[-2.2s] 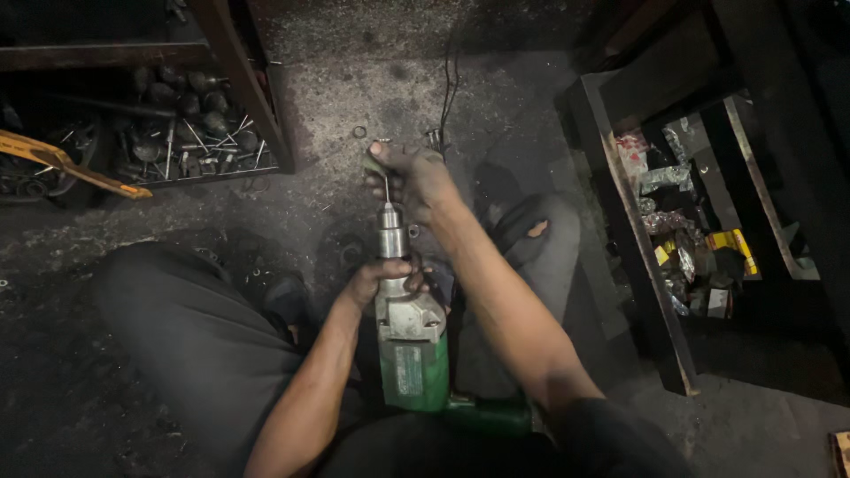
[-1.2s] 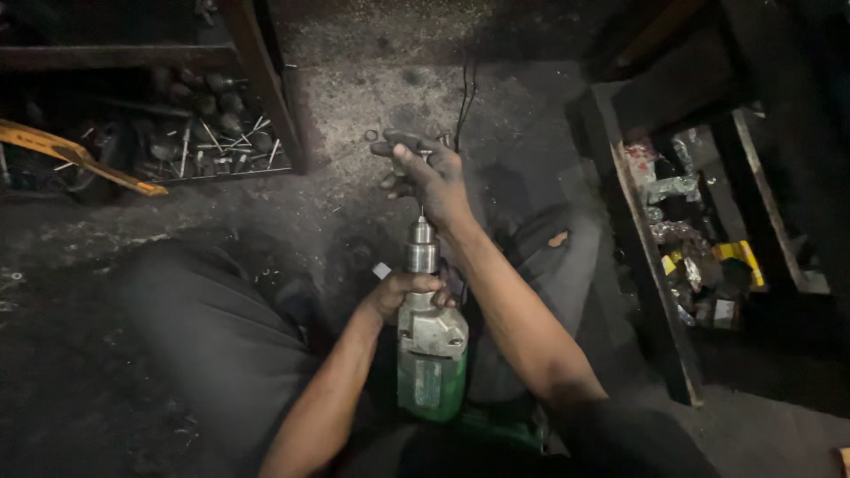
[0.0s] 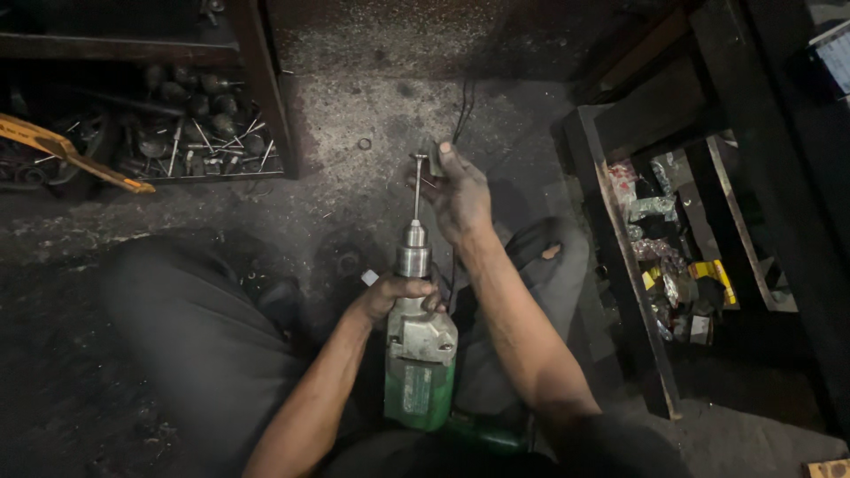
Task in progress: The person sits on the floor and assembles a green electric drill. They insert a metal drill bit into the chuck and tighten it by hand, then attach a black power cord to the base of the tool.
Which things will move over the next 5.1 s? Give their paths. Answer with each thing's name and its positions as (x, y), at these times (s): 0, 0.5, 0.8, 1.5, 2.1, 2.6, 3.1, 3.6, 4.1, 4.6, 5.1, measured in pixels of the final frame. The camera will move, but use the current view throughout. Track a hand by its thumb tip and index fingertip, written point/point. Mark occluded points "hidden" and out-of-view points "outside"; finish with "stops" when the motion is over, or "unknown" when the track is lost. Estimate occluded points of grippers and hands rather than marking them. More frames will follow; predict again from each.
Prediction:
green electric drill: (421, 345) (420, 346) (427, 346) (425, 354) (425, 355) (424, 353) (396, 313) (398, 318) (371, 303) (381, 304) (372, 320)
metal engine valve: (418, 186) (410, 186) (419, 186) (414, 198) (415, 198) (414, 196) (338, 162) (258, 205) (277, 177) (298, 146) (321, 112)
small dark piece of sandpaper: (433, 157) (443, 142) (412, 148) (411, 159) (414, 159) (410, 160) hidden hidden hidden hidden hidden
left hand: (426, 287)/(434, 288) (423, 293)/(432, 290) (430, 297)/(439, 294) (430, 306)/(434, 305) (427, 311)/(435, 304) (428, 308)/(434, 305) (372, 236)/(379, 236) (344, 267)/(341, 241) (284, 249)/(239, 235) (356, 206)/(354, 187) (337, 223)/(359, 208)
right hand: (446, 148)/(430, 149) (455, 134)/(446, 123) (428, 153)/(414, 149) (391, 168)/(409, 164) (391, 168)/(414, 165) (394, 178)/(411, 170) (494, 408)/(443, 344) (505, 348)/(470, 318) (459, 318)/(449, 278) (472, 362)/(450, 331) (454, 404)/(436, 364)

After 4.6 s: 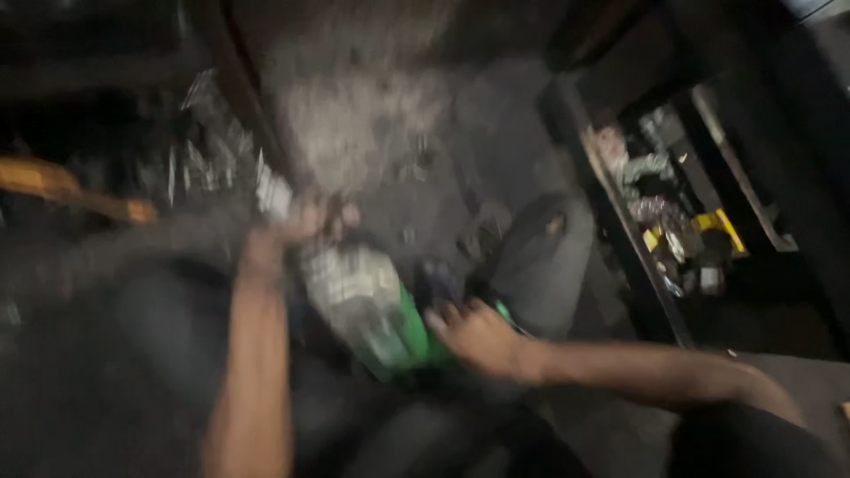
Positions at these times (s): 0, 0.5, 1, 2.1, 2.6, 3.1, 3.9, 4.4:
green electric drill: (359, 295) (350, 311) (390, 334) (383, 289) (382, 263) (386, 274) (387, 314) (389, 312)
metal engine valve: (242, 147) (256, 111) (346, 173) (375, 198) stops
metal engine valve: hidden hidden hidden hidden hidden (399, 128) (348, 152) (344, 160)
left hand: (314, 201)/(312, 182) (291, 218)/(312, 201) (321, 213)/(364, 216) (366, 236)/(383, 241) (375, 225)/(383, 229) (363, 211)/(384, 203) (343, 227)/(380, 227) (360, 227)/(380, 232)
right hand: (463, 342)/(437, 315) (448, 385)/(427, 348) (357, 192)/(351, 191) (403, 200)/(403, 197) (408, 173)/(404, 167) (389, 133)/(400, 128) (346, 121)/(336, 93) (351, 144)/(342, 104)

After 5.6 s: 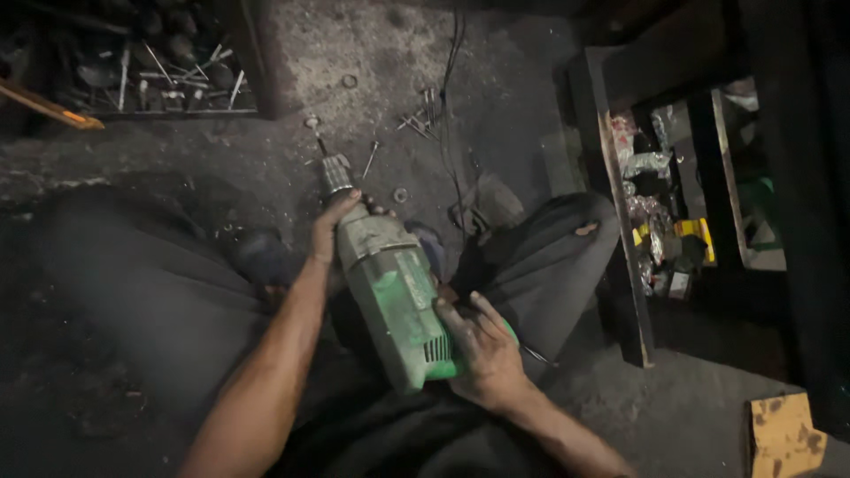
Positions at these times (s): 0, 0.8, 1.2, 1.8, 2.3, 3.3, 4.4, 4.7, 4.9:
green electric drill: (385, 266) (376, 303) (367, 297) (374, 317) (387, 316) (395, 330) (387, 311) (388, 296) (386, 297)
metal engine valve: (319, 138) (329, 132) (321, 123) (350, 136) (371, 139) (401, 145) (358, 135) (341, 133) (344, 134)
small dark piece of sandpaper: hidden hidden hidden (370, 135) hidden hidden hidden hidden (400, 190)
thin metal blade: (373, 236) (373, 236) (378, 195) (387, 109) (381, 156) (423, 142) hidden hidden hidden
left hand: (355, 193)/(370, 202) (360, 251)/(374, 244) (347, 244)/(367, 237) (367, 256)/(383, 253) (384, 253)/(397, 251) (387, 286)/(420, 259) (376, 271)/(388, 255) (373, 264)/(383, 249) (374, 262)/(384, 249)
right hand: (452, 362)/(442, 304) (384, 193)/(382, 181) (376, 256)/(378, 249) (372, 127)/(360, 120) (380, 147)/(364, 143) (370, 148)/(380, 149) (385, 271)/(387, 276) (417, 186)/(420, 182) (392, 199)/(393, 198)

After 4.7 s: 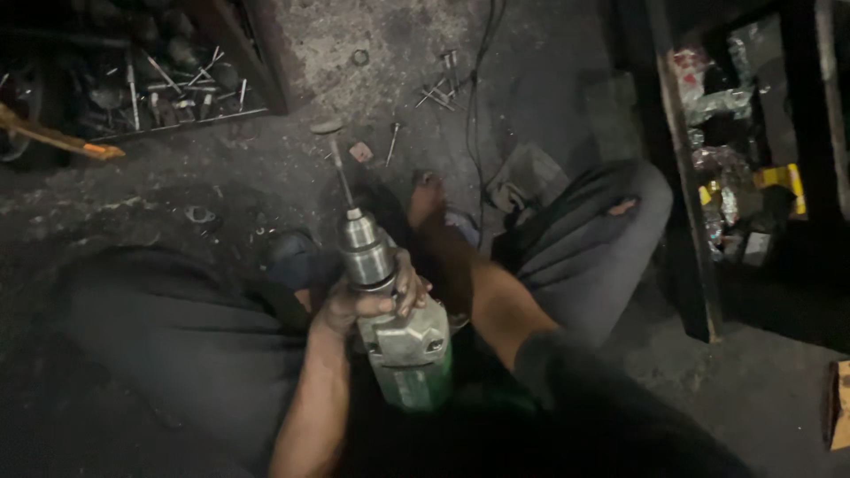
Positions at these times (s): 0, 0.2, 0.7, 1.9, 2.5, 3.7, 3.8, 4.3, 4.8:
green electric drill: (406, 343) (405, 343) (402, 362) (435, 369) (433, 367) (436, 372) (437, 371) stops
metal engine valve: (339, 166) (343, 166) (365, 170) (437, 170) stops
small dark piece of sandpaper: hidden (428, 180) (365, 107) (421, 194) (432, 192) (435, 190) (436, 185) (435, 199) (439, 199)
left hand: (387, 311)/(400, 286) (389, 307)/(401, 285) (392, 310)/(408, 293) (429, 326)/(451, 305) (428, 325)/(454, 303) (427, 331)/(452, 311) (427, 329)/(453, 308) (429, 336)/(452, 311) (431, 337)/(454, 310)
right hand: (445, 178)/(447, 175) (420, 191)/(421, 189) (380, 86)/(357, 104) (395, 209)/(400, 181) (408, 211)/(413, 182) (403, 208)/(408, 177) (407, 205)/(414, 175) (403, 217)/(410, 186) (407, 226)/(414, 196)

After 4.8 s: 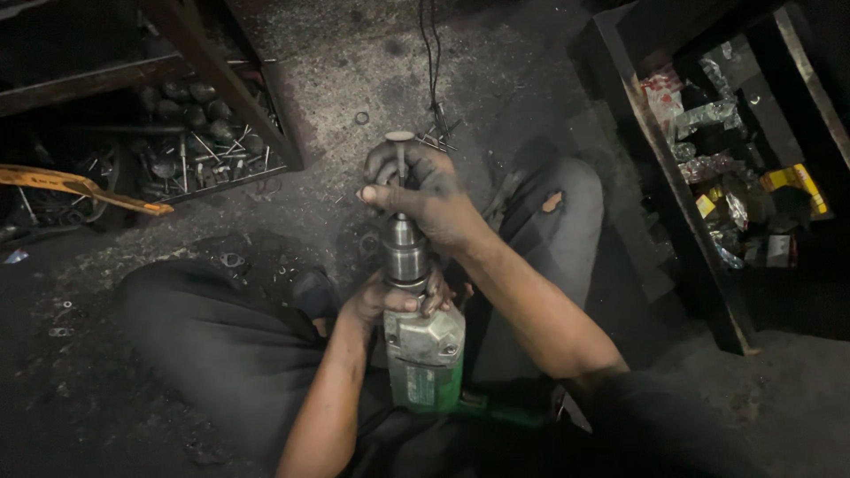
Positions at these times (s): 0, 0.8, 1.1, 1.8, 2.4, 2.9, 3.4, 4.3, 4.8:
metal engine valve: (401, 162) (407, 165) (412, 166) (423, 161) (432, 161) stops
small dark piece of sandpaper: (389, 177) (394, 180) (398, 174) (405, 163) (414, 162) (417, 160) (417, 162) stops
left hand: (409, 307)/(433, 287) (413, 311)/(435, 295) (415, 310)/(442, 293) (421, 312)/(446, 292) (429, 311)/(452, 292) (431, 313)/(451, 295) stops
right hand: (365, 200)/(370, 177) (369, 203)/(373, 178) (377, 191)/(378, 172) (382, 183)/(384, 162) (395, 180)/(397, 160) (398, 178)/(400, 157) (400, 184)/(402, 161) (398, 185)/(400, 167) (392, 191)/(398, 165)

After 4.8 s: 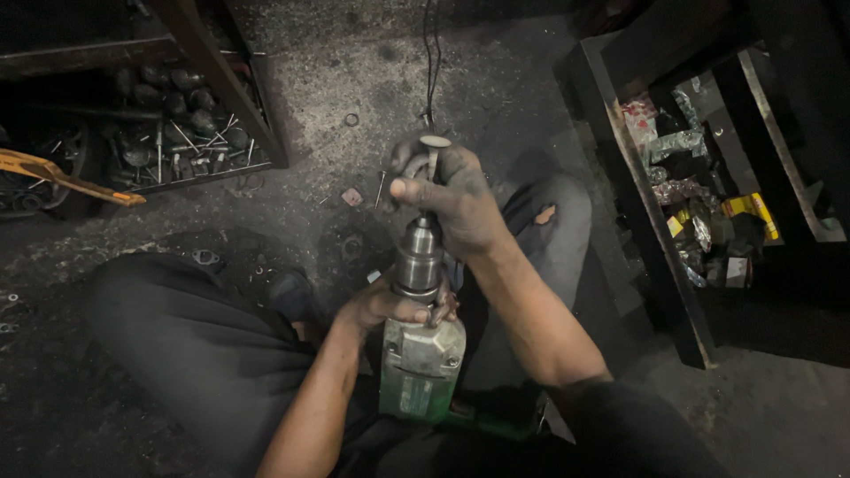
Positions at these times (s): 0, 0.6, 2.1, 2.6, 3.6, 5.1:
small dark piece of sandpaper: (418, 167) (419, 163) (418, 166) (415, 179) (418, 176) (413, 187)
right hand: (394, 188)/(399, 164) (397, 183)/(402, 164) (396, 187)/(398, 168) (389, 200)/(393, 175) (394, 202)/(396, 178) (384, 204)/(391, 182)

